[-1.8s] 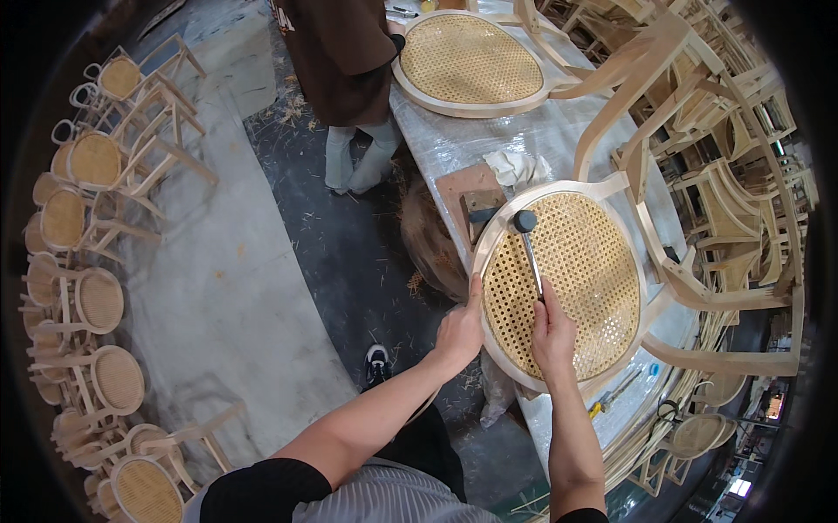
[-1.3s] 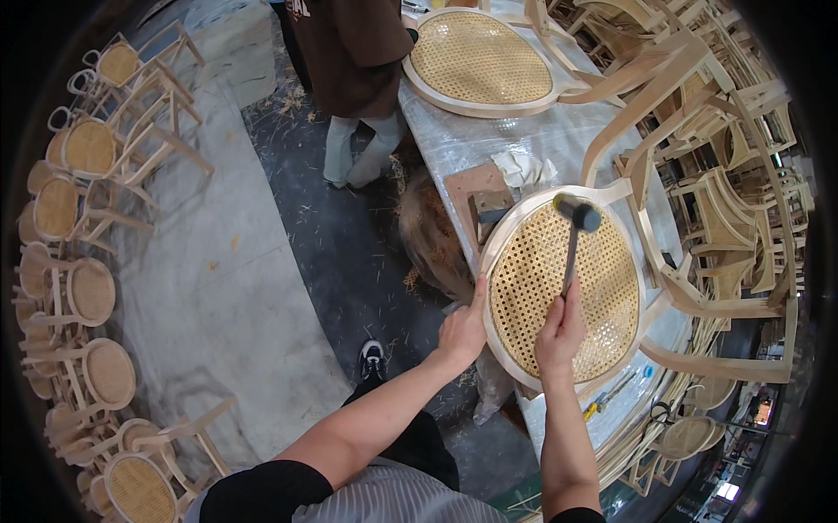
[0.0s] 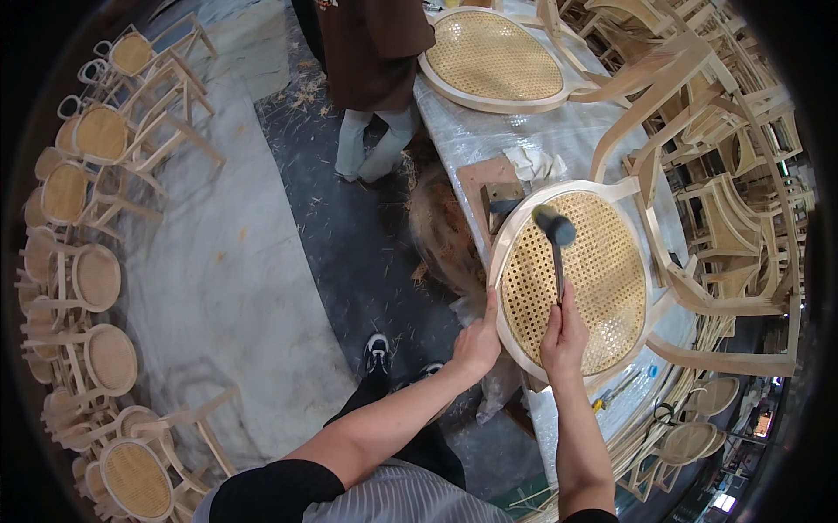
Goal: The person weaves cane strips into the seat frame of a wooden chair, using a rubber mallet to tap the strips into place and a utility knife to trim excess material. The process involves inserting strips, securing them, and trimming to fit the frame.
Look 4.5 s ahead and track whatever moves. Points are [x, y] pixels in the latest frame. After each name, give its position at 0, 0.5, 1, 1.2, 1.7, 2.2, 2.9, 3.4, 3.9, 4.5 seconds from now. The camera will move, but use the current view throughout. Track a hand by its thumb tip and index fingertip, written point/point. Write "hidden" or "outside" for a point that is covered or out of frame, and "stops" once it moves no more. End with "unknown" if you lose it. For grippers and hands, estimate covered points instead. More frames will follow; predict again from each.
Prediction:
rubber mallet with metal handle: [558, 258] [536, 258] [547, 254] [533, 267] [530, 265] [533, 267] [532, 291] [533, 296] [532, 297] [550, 298]
long thin cane strip: hidden [476, 431] [489, 428] [496, 430] [494, 429] [507, 424] [518, 428] [527, 432] [533, 433] [535, 433]
left hand: [488, 330]/[485, 284] [499, 353]/[486, 308] [504, 345]/[485, 302] [505, 346]/[485, 302] [505, 345]/[486, 303] [508, 343]/[487, 302] [514, 357]/[490, 316] [526, 361]/[495, 322] stops
right hand: [550, 300]/[558, 273] [549, 302]/[550, 276] [561, 304]/[562, 278] [561, 305]/[558, 279] [557, 301]/[551, 275] [565, 308]/[559, 282] [563, 317]/[552, 295] [569, 321]/[555, 301] [567, 320]/[554, 300] [574, 328]/[564, 304]

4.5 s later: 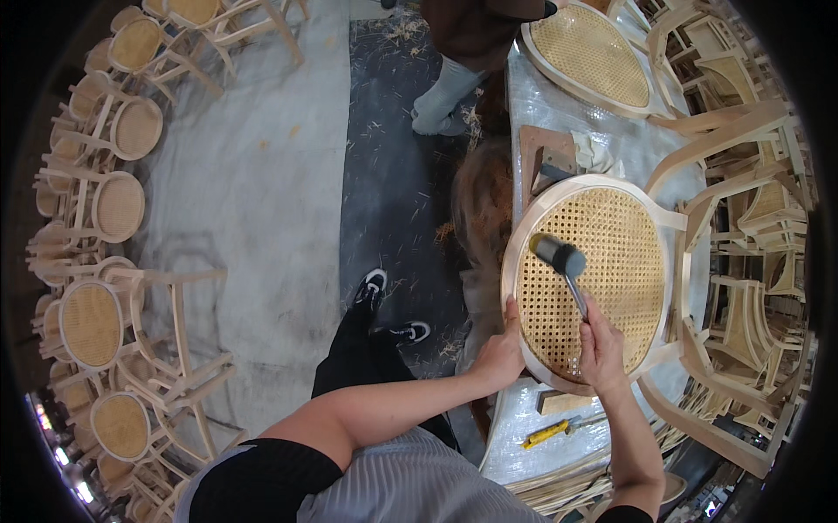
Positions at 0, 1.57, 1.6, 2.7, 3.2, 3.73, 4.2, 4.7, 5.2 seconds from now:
rubber mallet with metal handle: [571, 280] [546, 309] [546, 301] [550, 327] [551, 333] [565, 322] [539, 431] [571, 503] [657, 407]
long thin cane strip: [495, 421] [519, 429] [520, 428] [530, 438] [539, 443] [541, 445] [528, 419] [540, 420] [609, 461]
left hand: [522, 347]/[504, 295] [529, 366]/[513, 318] [528, 366]/[511, 318] [541, 378]/[518, 332] [550, 385]/[525, 343] [548, 386]/[522, 341] [533, 374]/[512, 332] [518, 367]/[516, 367] [529, 369]/[537, 376]
right hand: [582, 322]/[582, 291] [581, 339]/[574, 312] [582, 338]/[576, 310] [587, 351]/[578, 327] [588, 362]/[581, 336] [590, 367]/[589, 344] [507, 440]/[503, 441] [563, 463]/[566, 461] [616, 420]/[619, 422]

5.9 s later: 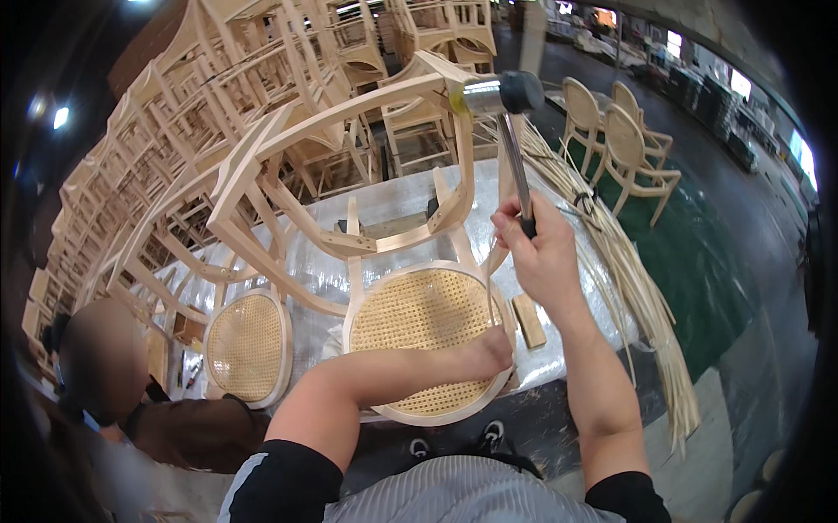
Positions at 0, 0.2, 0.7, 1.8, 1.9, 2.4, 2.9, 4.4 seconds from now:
rubber mallet with metal handle: [511, 141] [547, 224] [532, 416] [499, 435] [494, 453] [491, 427] [512, 448] [516, 416]
long thin cane strip: [490, 272] [447, 218] [452, 250] [492, 267] [496, 266] [500, 263] [496, 263] [490, 246]
left hand: [493, 361]/[489, 357] [484, 359]/[478, 355] [493, 356]/[493, 341] [504, 353]/[505, 352] [506, 353]/[507, 353] [509, 352]/[511, 351] [509, 353]/[510, 351] [507, 338]/[512, 337]
right hand: [498, 222]/[505, 217] [520, 288]/[524, 288] [502, 436]/[506, 438] [488, 463]/[495, 444] [485, 465]/[491, 446] [487, 459]/[495, 438] [494, 457]/[504, 436] [511, 434]/[516, 412]

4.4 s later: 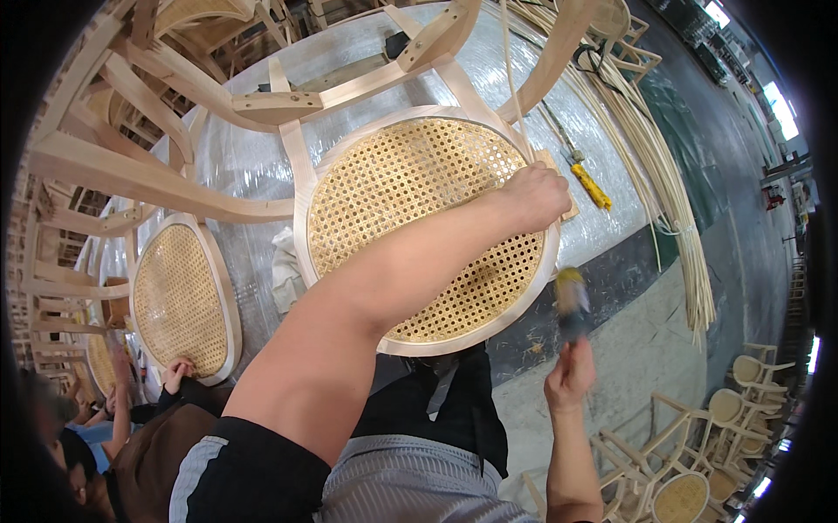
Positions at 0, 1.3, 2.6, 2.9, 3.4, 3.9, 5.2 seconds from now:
rubber mallet with metal handle: [572, 320] [560, 263] [585, 243] [566, 237] [564, 205] [562, 209] [542, 177]
long thin cane strip: [512, 85] [499, 67] [460, 51] [466, 38] [403, 44] [409, 32] [313, 67]
left hand: [545, 212]/[549, 211] [540, 193]/[541, 189] [524, 166]/[524, 162] [522, 162]/[519, 159] [518, 160]/[516, 156] [502, 140]/[506, 136] [478, 133]/[482, 130]
right hand: [565, 343]/[576, 316] [572, 309]/[580, 279] [582, 288]/[592, 256] [577, 285]/[582, 253] [579, 265]/[584, 229] [575, 258]/[578, 223] [573, 218]/[566, 184]

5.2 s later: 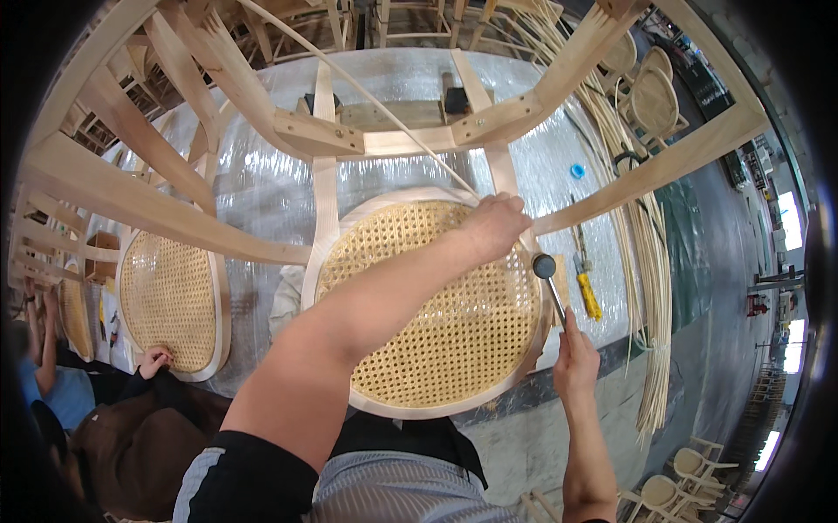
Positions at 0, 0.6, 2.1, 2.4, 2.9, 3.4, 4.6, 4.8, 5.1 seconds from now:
rubber mallet with metal handle: [553, 290] [575, 270] [528, 247] [530, 248] [533, 251] [531, 239] [559, 264] [583, 288] [594, 317]
long thin cane strip: [373, 102] [347, 104] [311, 157] [309, 157] [324, 168] [325, 180] [337, 162] stops
left hand: [510, 230]/[514, 227] [489, 215]/[490, 212] [446, 198]/[458, 198] [401, 182]/[417, 182] [421, 200]/[439, 194] [430, 208]/[458, 203] [397, 220]/[410, 198] [394, 217]/[407, 199] [394, 212]/[410, 195]
right hand: [566, 334]/[571, 305] [569, 325]/[580, 295] [550, 290]/[548, 260] [549, 290]/[547, 260] [552, 293]/[549, 264] [551, 279]/[547, 248] [567, 303]/[566, 281] [580, 325]/[585, 305] [584, 350]/[589, 335]

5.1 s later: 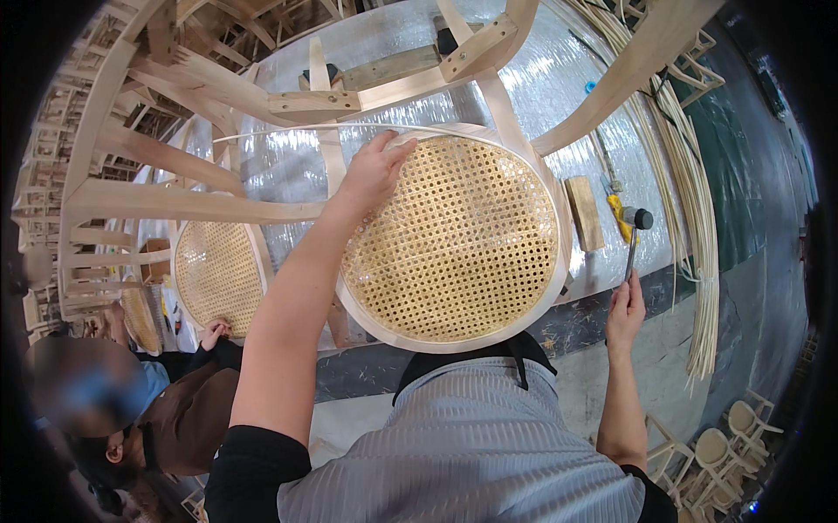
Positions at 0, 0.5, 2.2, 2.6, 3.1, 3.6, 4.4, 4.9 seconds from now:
rubber mallet with metal handle: [632, 246] [600, 302] [642, 225] [632, 188] [636, 173] stops
yellow utility knife: [618, 216] [618, 216] [618, 216] [618, 216] [628, 209] [525, 177] [442, 148] [444, 146]
left hand: [404, 157]/[418, 139] [398, 152]/[409, 133] [579, 342]/[585, 331] [563, 332]/[564, 318] [561, 322]/[559, 308] [409, 202]/[388, 182] [421, 157]/[384, 140] [421, 154]/[385, 139]
right hand: [622, 282]/[627, 265] [588, 339]/[594, 322] [639, 266]/[649, 246] [639, 213]/[642, 195] [622, 224]/[623, 204] [538, 186]/[529, 162] [469, 154]/[455, 136] [470, 153]/[456, 136]

